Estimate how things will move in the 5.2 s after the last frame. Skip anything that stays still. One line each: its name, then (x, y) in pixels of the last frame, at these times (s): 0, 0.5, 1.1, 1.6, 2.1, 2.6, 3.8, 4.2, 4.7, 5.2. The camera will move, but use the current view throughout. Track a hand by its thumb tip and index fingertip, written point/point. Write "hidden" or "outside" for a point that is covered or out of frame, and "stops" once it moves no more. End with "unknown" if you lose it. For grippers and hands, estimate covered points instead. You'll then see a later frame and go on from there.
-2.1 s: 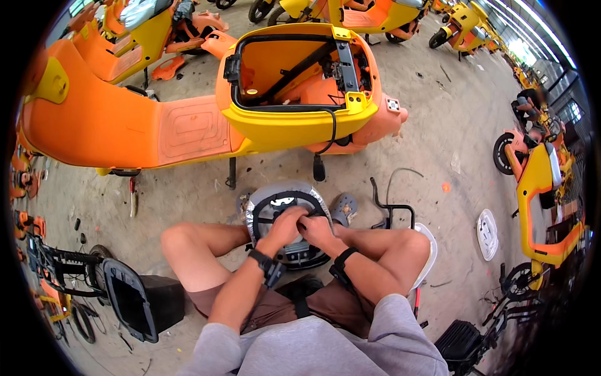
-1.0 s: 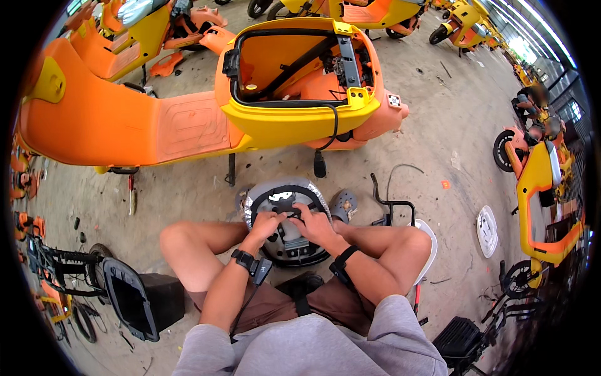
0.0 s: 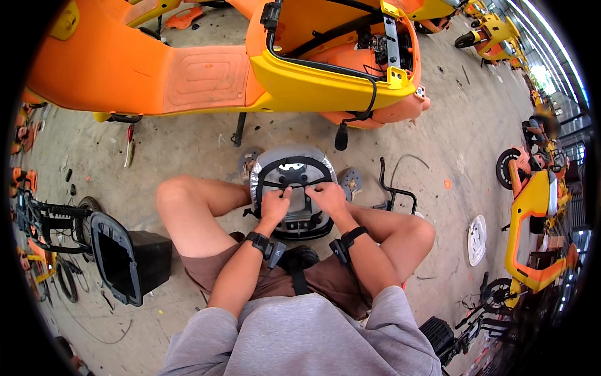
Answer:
left hand: (290, 188)/(284, 199) (291, 188)/(286, 200) (292, 191)/(288, 200) (270, 184)/(271, 185) (284, 175)/(279, 176) (288, 180)/(287, 186) (281, 164)/(283, 169) (304, 185)/(304, 180) (302, 191)/(306, 189) (301, 181)/(296, 190)
right hand: (306, 188)/(319, 196) (300, 183)/(311, 187) (295, 181)/(300, 183) (293, 181)/(296, 182) (294, 183)/(296, 184) (289, 185)/(291, 185) (300, 191)/(309, 175) (309, 186)/(317, 171) (309, 192)/(323, 175) (306, 182)/(311, 171)

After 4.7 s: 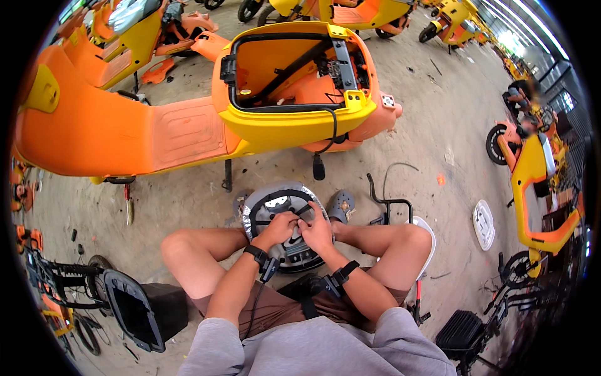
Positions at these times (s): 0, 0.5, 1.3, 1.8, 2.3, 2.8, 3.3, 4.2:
left hand: (296, 223)/(299, 220) (293, 214)/(291, 223) (287, 215)/(285, 205) (283, 213)/(279, 209) (276, 216)/(275, 212) (279, 213)/(275, 210) (276, 217)/(278, 209) (276, 210)/(269, 211)
right hand: (302, 223)/(312, 204) (297, 214)/(300, 203) (299, 215)/(298, 199) (289, 214)/(288, 210) (282, 216)/(285, 211) stops

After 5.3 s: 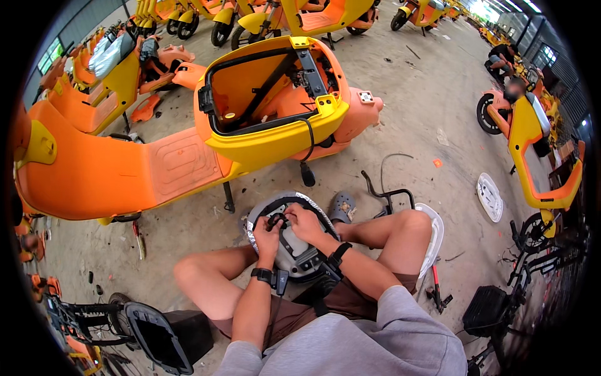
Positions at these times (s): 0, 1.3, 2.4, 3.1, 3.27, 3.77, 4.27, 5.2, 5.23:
left hand: (280, 222)/(274, 222) (280, 223)/(273, 223) (276, 221)/(270, 218) (259, 213)/(269, 217) (249, 213)/(258, 220) (270, 221)/(269, 225) (279, 252)/(262, 250) (296, 244)/(293, 248) (298, 244)/(295, 247)
right hand: (290, 215)/(289, 212) (288, 217)/(288, 214) (293, 211)/(289, 210) (299, 209)/(296, 208) (296, 226)/(294, 226) (298, 210)/(295, 212) (311, 205)/(307, 203) (304, 231)/(310, 232) (302, 233)/(309, 235)

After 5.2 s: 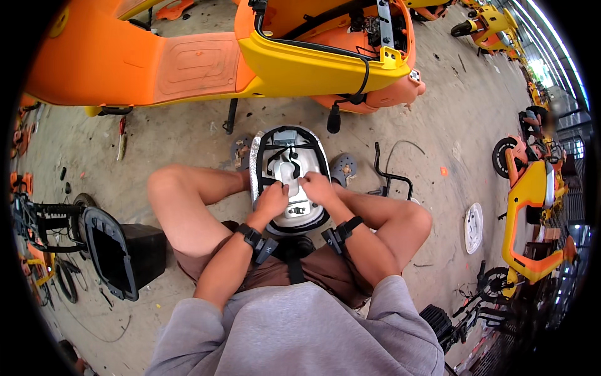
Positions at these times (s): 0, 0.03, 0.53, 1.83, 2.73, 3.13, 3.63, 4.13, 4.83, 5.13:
left hand: (287, 189)/(282, 192) (288, 189)/(284, 191) (299, 210)/(298, 209) (277, 166)/(278, 176) (287, 194)/(286, 187) (286, 189)/(285, 184) (287, 182)/(283, 189) (290, 177)/(290, 182) (290, 187)/(291, 179) (293, 189)/(293, 176)
right hand: (300, 178)/(304, 181) (298, 179)/(302, 184) (286, 193)/(297, 197) (302, 183)/(305, 184) (268, 187)/(272, 188) (267, 187)/(271, 187) (292, 190)/(282, 179) (312, 175)/(313, 173) (291, 194)/(294, 183) (289, 192)/(294, 180)

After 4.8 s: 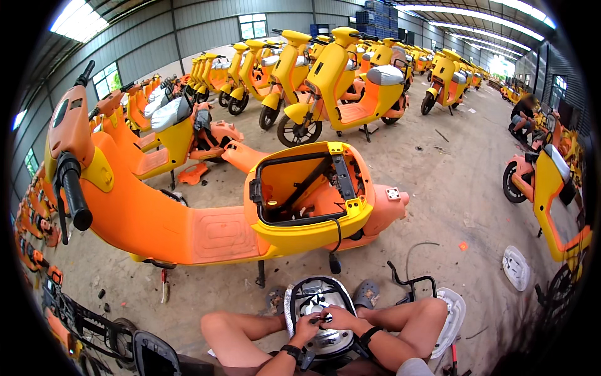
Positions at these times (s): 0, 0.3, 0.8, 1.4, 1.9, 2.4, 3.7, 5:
left hand: (321, 321)/(321, 314) (324, 321)/(322, 312) (322, 322)/(322, 318) (322, 324)/(325, 318) (323, 322)/(323, 318) (323, 323)/(324, 319) (322, 327)/(326, 319) (311, 311)/(316, 315)
right hand: (321, 326)/(323, 316) (321, 324)/(323, 315) (321, 322)/(316, 317) (322, 309)/(328, 304) (325, 307)/(331, 313) (321, 309)/(332, 317) (336, 303)/(329, 306) (328, 304)/(326, 308)

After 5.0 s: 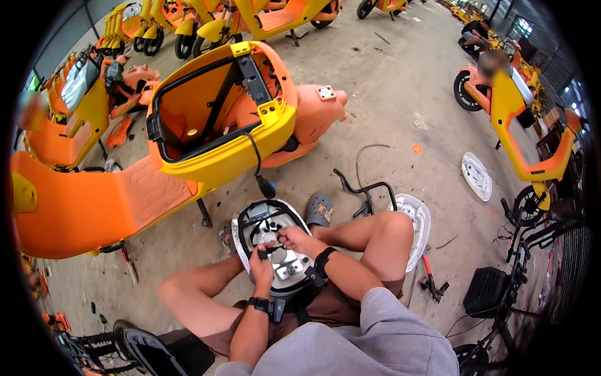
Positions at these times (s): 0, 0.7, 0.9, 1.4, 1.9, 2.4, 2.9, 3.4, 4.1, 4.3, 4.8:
left hand: (261, 245)/(268, 247) (260, 245)/(268, 260) (250, 245)/(256, 262) (279, 255)/(274, 250) (280, 262)/(274, 259) (276, 264)/(276, 264) (279, 263)/(278, 262) (273, 257)/(273, 256) (262, 249)/(245, 246) (257, 250)/(251, 257) (267, 250)/(263, 248)
right hand: (280, 230)/(278, 234) (279, 251)/(278, 248) (283, 252)/(281, 246) (292, 250)/(292, 246) (287, 254)/(293, 249) (291, 247)/(297, 243) (290, 250)/(294, 245) (278, 261)/(281, 254) (270, 256)/(274, 256) (269, 252)/(274, 253) (271, 251)/(276, 252)

